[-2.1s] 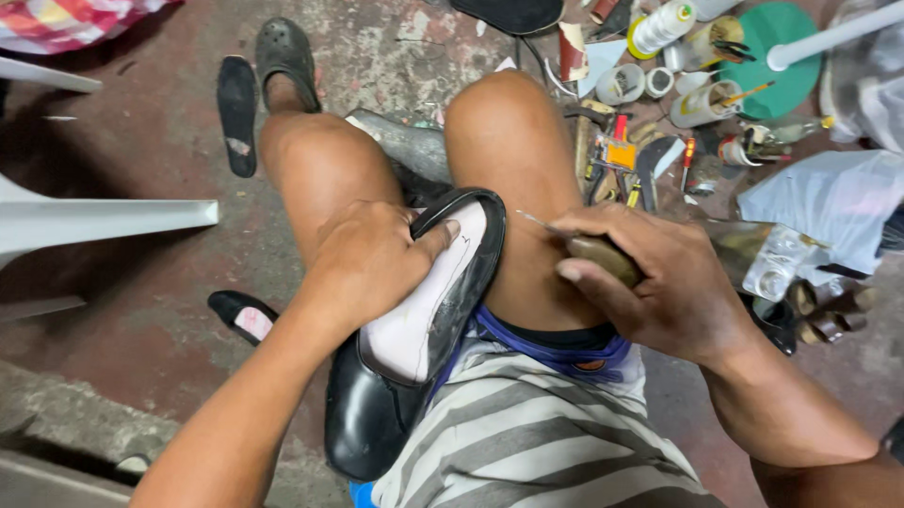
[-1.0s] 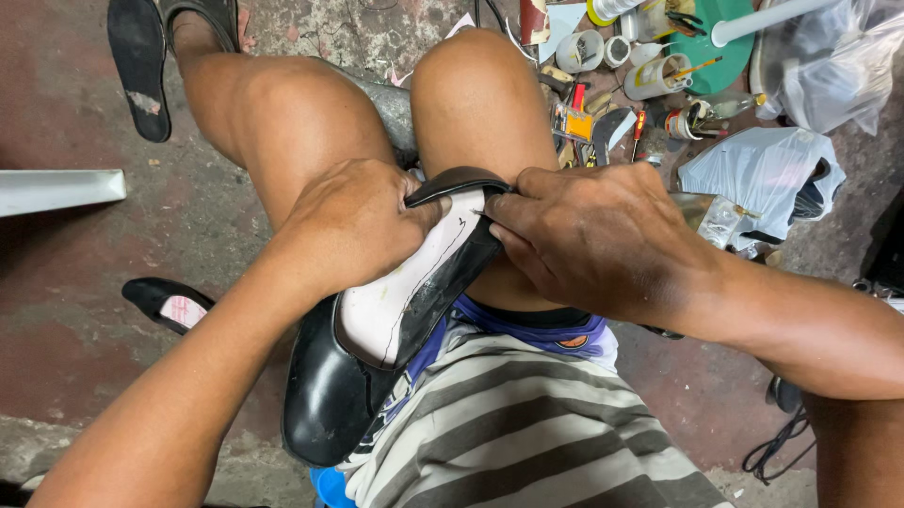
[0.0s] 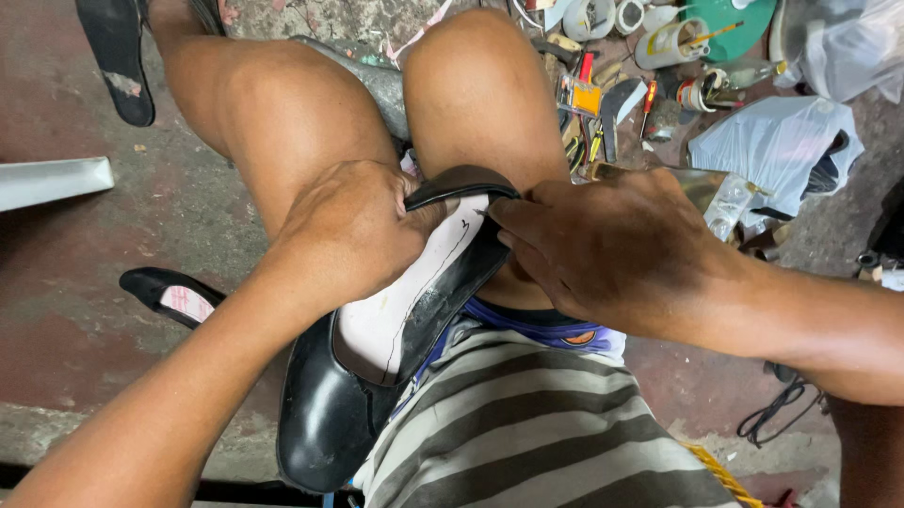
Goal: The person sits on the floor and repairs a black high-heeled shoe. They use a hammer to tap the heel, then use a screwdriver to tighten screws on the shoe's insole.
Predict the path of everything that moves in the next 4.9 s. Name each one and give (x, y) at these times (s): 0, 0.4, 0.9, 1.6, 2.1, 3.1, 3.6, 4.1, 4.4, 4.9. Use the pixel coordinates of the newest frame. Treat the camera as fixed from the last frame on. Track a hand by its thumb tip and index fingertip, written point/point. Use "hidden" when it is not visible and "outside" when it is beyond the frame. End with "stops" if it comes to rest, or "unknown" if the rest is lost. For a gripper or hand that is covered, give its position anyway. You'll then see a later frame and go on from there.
black high-heeled shoe: (384, 322) (390, 319) (384, 318) (403, 316) (418, 312) (418, 312) (418, 312) (352, 314) (349, 294) (401, 312)
wooden-handled awl: (494, 216) hidden hidden (701, 56) hidden hidden hidden hidden hidden hidden
small metal screw: hidden hidden hidden hidden hidden hidden hidden (575, 213) (625, 202) hidden
left hand: (448, 203)/(412, 222) (451, 205)/(411, 211) (442, 200)/(406, 221) (452, 224)/(390, 211) (356, 394)/(378, 351) (514, 331)/(529, 284) (417, 307)/(375, 263) (380, 234)/(384, 241) (366, 218)/(384, 228) (426, 203)/(392, 214)
right hand: (517, 253)/(510, 227) (511, 256)/(517, 234) (497, 265)/(503, 217) (701, 73)/(690, 43) (581, 144)/(610, 117) (527, 372)/(544, 356) (565, 282)/(590, 268) (607, 208)/(599, 213) (660, 186)/(660, 194) (513, 215)/(519, 207)

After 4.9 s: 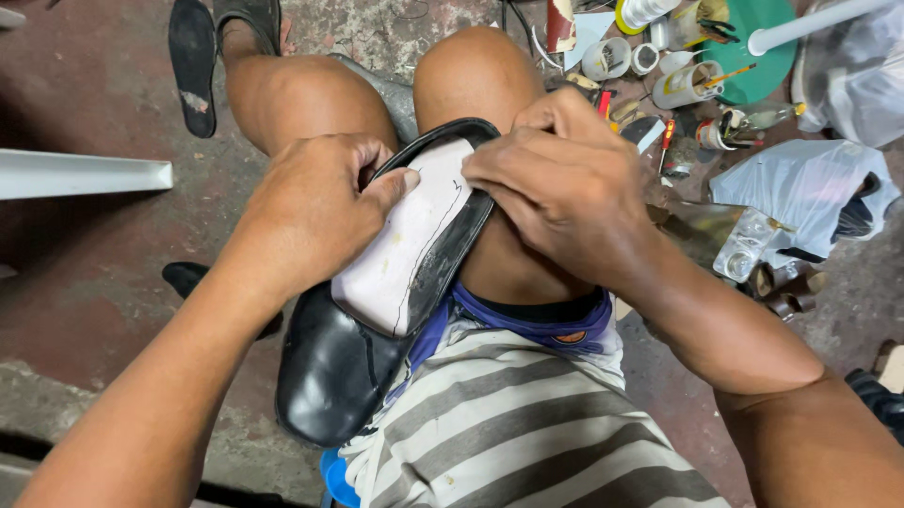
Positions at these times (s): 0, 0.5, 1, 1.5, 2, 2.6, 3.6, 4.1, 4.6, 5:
black high-heeled shoe: (384, 279) (384, 290) (371, 293) (377, 288) (382, 291) (409, 275) (293, 249) stops
left hand: (407, 176)/(381, 189) (402, 177)/(384, 183) (400, 173)/(377, 191) (404, 174)/(380, 195) (405, 183)/(385, 196) (423, 199)/(382, 180) (313, 285)/(283, 231) (308, 285)/(259, 233) stops
right hand: (472, 179)/(473, 167) (462, 171)/(469, 160) (458, 175)/(464, 165) (453, 181)/(453, 164) (471, 188)/(452, 164) (599, 172)/(624, 132) (552, 254)/(557, 253) (566, 242)/(565, 240) (600, 201)/(601, 180) (564, 180)/(560, 173)

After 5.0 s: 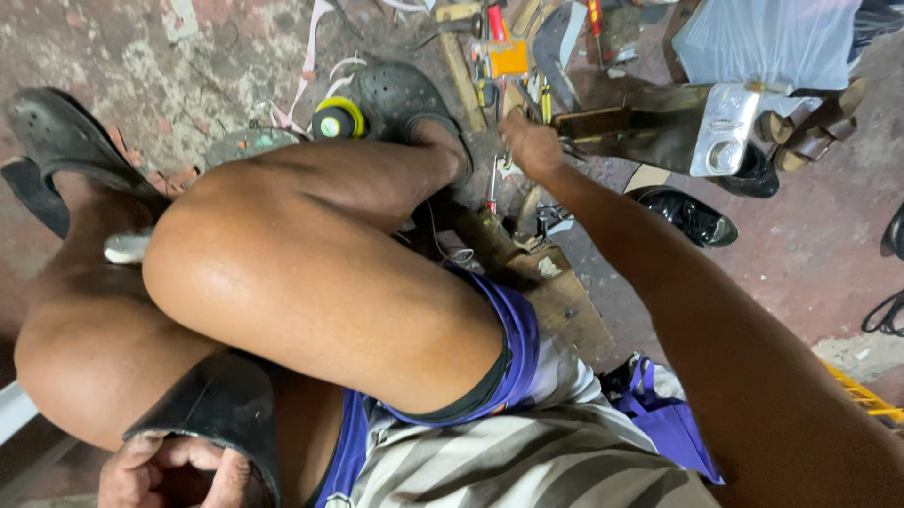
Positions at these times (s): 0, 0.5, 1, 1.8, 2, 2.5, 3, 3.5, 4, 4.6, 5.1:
black high-heeled shoe: (209, 423) (251, 404) outside (215, 466) (209, 495) outside outside stops
stars-and-stripes screwdriver: (490, 207) (517, 180) (489, 161) (517, 201) (500, 265) outside outside outside outside outside outside
small metal screw: hidden hidden (228, 400) (245, 413) (250, 416) (262, 425) stops
left hand: (243, 452)/(158, 446) (274, 397)/(219, 381) (245, 412)/(183, 402) (239, 412)/(216, 393) (251, 421)/(230, 406) (266, 436)/(243, 422) (260, 434)/(236, 420) (256, 437)/(233, 423) (254, 435)/(235, 423) stops
right hand: (505, 134)/(499, 127) (498, 186)/(515, 184) (483, 180)/(487, 172) (520, 234)/(518, 166) (520, 284)/(552, 233) outside outside outside outside outside outside

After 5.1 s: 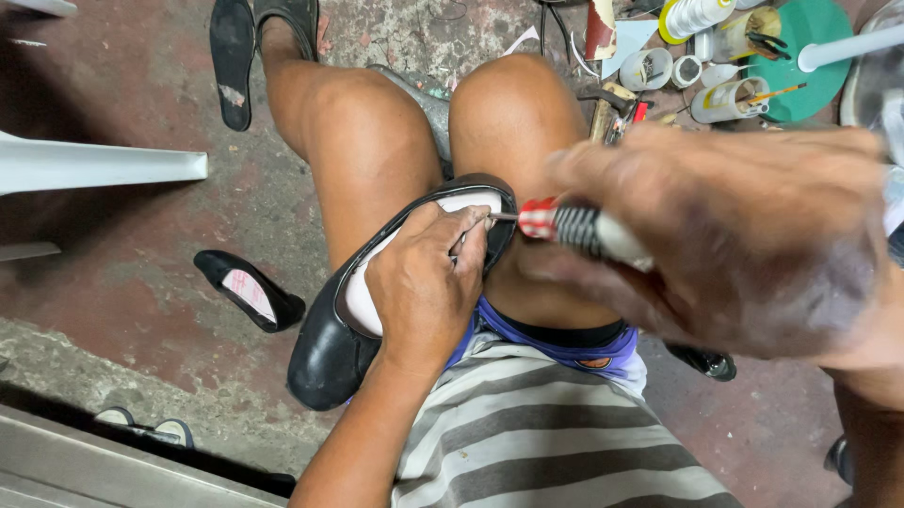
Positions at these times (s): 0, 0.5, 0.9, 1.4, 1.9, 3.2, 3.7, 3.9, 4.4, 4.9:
stars-and-stripes screwdriver: (559, 223) (560, 230) (555, 235) (560, 231) (555, 227) (575, 252) (538, 245) (598, 255) (545, 258) (565, 230)
left hand: (481, 224)/(477, 209) (479, 233)/(474, 207) (481, 229)/(479, 209) (479, 227)/(479, 205) (482, 222)/(479, 205) (499, 264)/(471, 204) (489, 240)/(484, 211) (486, 235)/(486, 209) stops
right hand: (551, 269)/(555, 164) (565, 274)/(554, 162) (579, 292)/(553, 174) (546, 280)/(572, 173) (581, 279)/(564, 214) (570, 275)/(563, 207) (619, 298)/(559, 252) (605, 313)/(608, 239) (583, 307)/(553, 205) (597, 275)/(564, 168)

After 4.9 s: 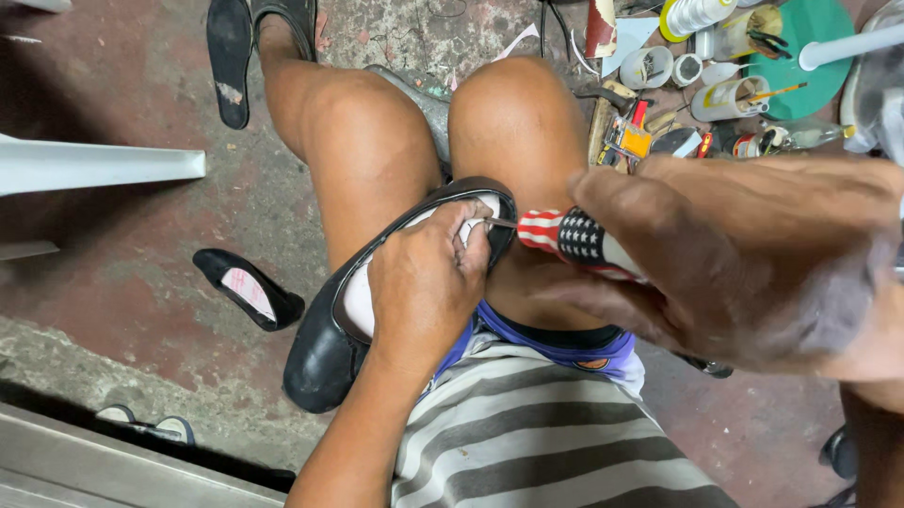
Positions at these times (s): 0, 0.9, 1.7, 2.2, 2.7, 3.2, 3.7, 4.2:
black high-heeled shoe: (387, 289) (393, 297) (376, 281) (381, 273) (389, 282) (381, 271) (379, 270) (371, 271)
stars-and-stripes screwdriver: (562, 236) (577, 242) (598, 253) (596, 243) (594, 251) (565, 224) (555, 219) (573, 238)
small metal screw: (486, 220) (494, 229) (480, 228) (475, 223) (471, 222) (464, 220) (455, 223) (466, 223)
left hand: (481, 233)/(476, 212) (486, 252)/(481, 221) (455, 259)/(465, 278) (467, 249)/(476, 232) (472, 247)/(477, 234) (467, 241)/(466, 217) (467, 244)/(460, 219) (461, 239)/(457, 238)
right hand: (593, 280)/(564, 174) (590, 288)/(565, 197) (613, 283)/(626, 217) (641, 279)/(636, 217) (632, 310)/(635, 222) (575, 269)/(559, 168) (594, 259)/(542, 148) (611, 286)/(608, 190)

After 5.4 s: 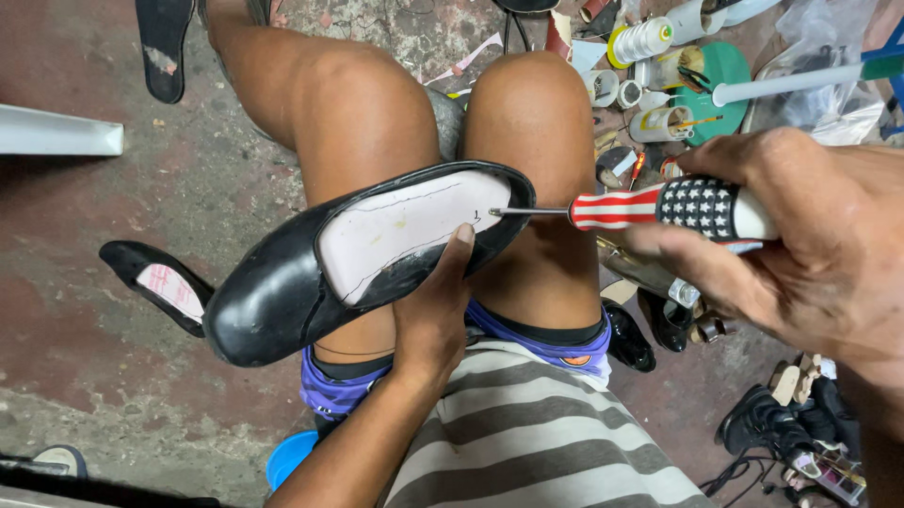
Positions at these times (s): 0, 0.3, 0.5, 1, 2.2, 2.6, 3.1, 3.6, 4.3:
black high-heeled shoe: (367, 261) (365, 255) (360, 258) (360, 258) (361, 260) (360, 260) (364, 258) (401, 266) (417, 282)
stars-and-stripes screwdriver: (636, 209) (640, 212) (619, 217) (608, 208) (622, 196) (626, 183) (618, 219) (636, 240) (615, 229)
small metal screw: (493, 212) (500, 209) (494, 209) (495, 210) (502, 210) (496, 210) (496, 209) (505, 212) (512, 217)
left hand: (465, 234)/(459, 212) (468, 226)/(467, 216) (461, 230)/(455, 204) (463, 231)/(456, 203) (465, 233)/(458, 210) (467, 231)/(459, 205) (467, 229)/(467, 211) (484, 241)/(481, 221) (484, 243)/(489, 225)
right hand: (657, 251)/(695, 151) (659, 239)/(692, 156) (651, 250)/(676, 127) (640, 228)/(648, 140) (646, 242)/(668, 126) (644, 214)/(680, 122) (680, 257)/(649, 165) (659, 247)/(633, 200) (706, 269)/(638, 220)

